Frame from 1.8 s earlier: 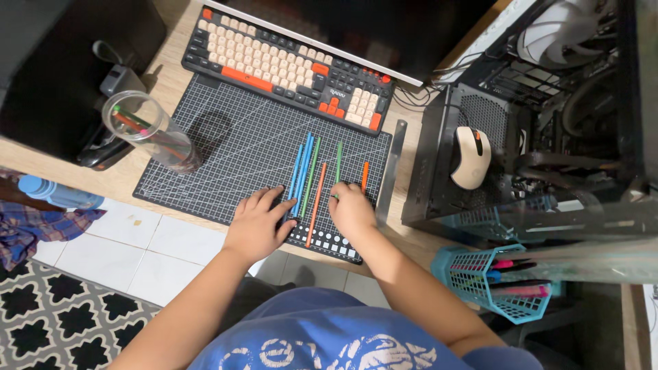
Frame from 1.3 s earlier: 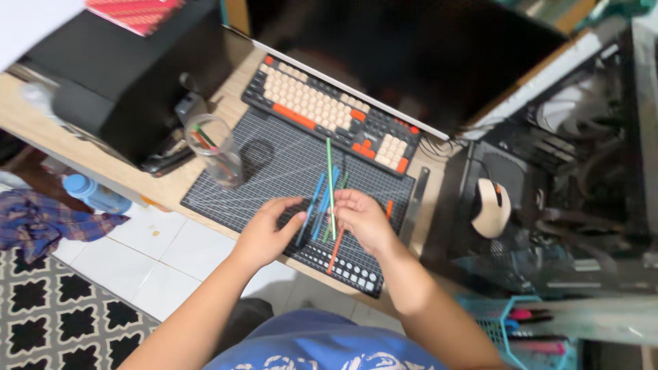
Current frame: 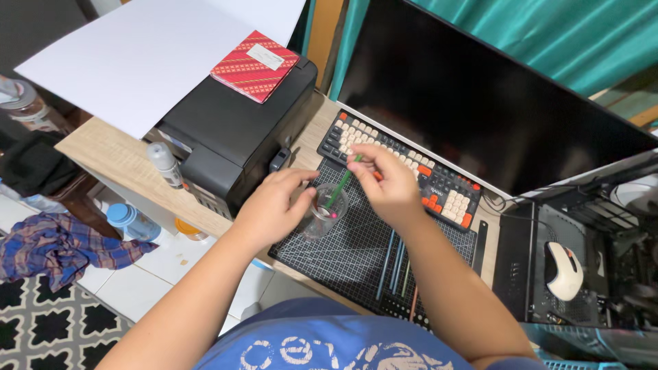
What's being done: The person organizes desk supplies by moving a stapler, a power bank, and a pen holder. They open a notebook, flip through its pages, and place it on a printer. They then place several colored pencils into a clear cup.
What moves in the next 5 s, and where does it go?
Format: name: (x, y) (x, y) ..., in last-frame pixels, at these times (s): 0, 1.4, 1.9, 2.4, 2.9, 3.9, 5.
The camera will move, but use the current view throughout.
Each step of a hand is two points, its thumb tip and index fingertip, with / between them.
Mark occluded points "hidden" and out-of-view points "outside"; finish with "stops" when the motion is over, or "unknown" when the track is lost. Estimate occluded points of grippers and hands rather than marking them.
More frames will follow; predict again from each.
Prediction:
long orange colored pencil: (415, 298) (415, 298) (415, 298) (429, 285) (439, 270) (418, 237) (338, 194)
left hand: (312, 194)/(314, 175) (431, 261)/(434, 248) (412, 276)/(406, 261) (428, 276)/(419, 262) (427, 255)/(423, 245) (386, 266)/(377, 261) (339, 231)/(318, 190)
right hand: (352, 168)/(354, 149) (465, 261)/(466, 255) (425, 288)/(438, 290) (433, 289)/(437, 289) (456, 287)/(451, 281) (479, 223)/(470, 216) (346, 183)/(351, 171)

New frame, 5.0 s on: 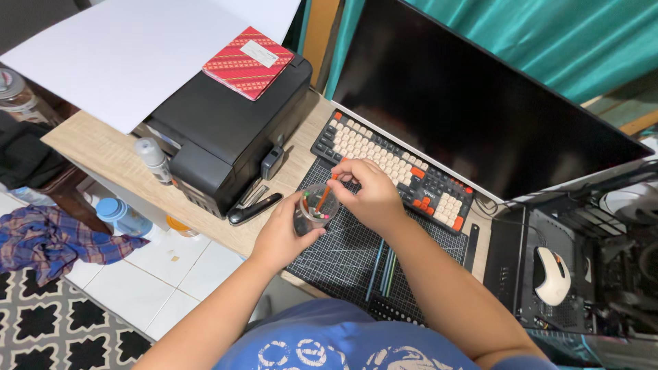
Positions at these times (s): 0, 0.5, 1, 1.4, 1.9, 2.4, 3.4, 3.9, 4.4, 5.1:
long orange colored pencil: (324, 196) (312, 197) (308, 202) (304, 209) (303, 213) (315, 200) stops
light blue colored pencil: (374, 270) (374, 270) (374, 270) (374, 270) (374, 270) (374, 270) (385, 255) (428, 268) (460, 315) (436, 274)
left hand: (324, 234)/(304, 192) (319, 235)/(303, 194) (317, 239)/(302, 198) (315, 240)/(302, 199) (307, 242)/(298, 199) (321, 247)/(292, 207) (383, 286)/(374, 274) (415, 304)/(410, 298) (445, 334)/(448, 338) (399, 307)/(395, 307)
right hand: (331, 185)/(336, 173) (320, 187)/(326, 176) (312, 191)/(319, 182) (304, 200)/(310, 193) (305, 205)/(310, 197) (378, 223)/(381, 210) (478, 325)/(476, 319) (473, 326)/(468, 318) (491, 299)/(476, 292) (470, 267)/(474, 246)

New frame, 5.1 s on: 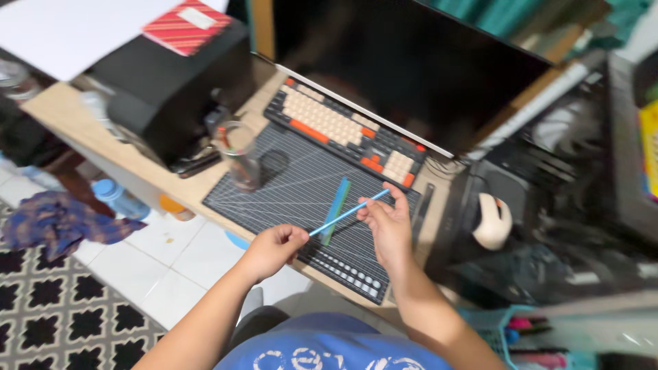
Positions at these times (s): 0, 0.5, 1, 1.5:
light blue colored pencil: (349, 213) (286, 118) (225, 122) (214, 125)
left hand: (305, 239)/(306, 242) (224, 190)/(229, 194) (237, 181)/(215, 145) (236, 183)/(221, 152)
right hand: (373, 201)/(384, 185) (331, 103)/(335, 92) (236, 112)/(239, 101) (225, 117)/(227, 109)

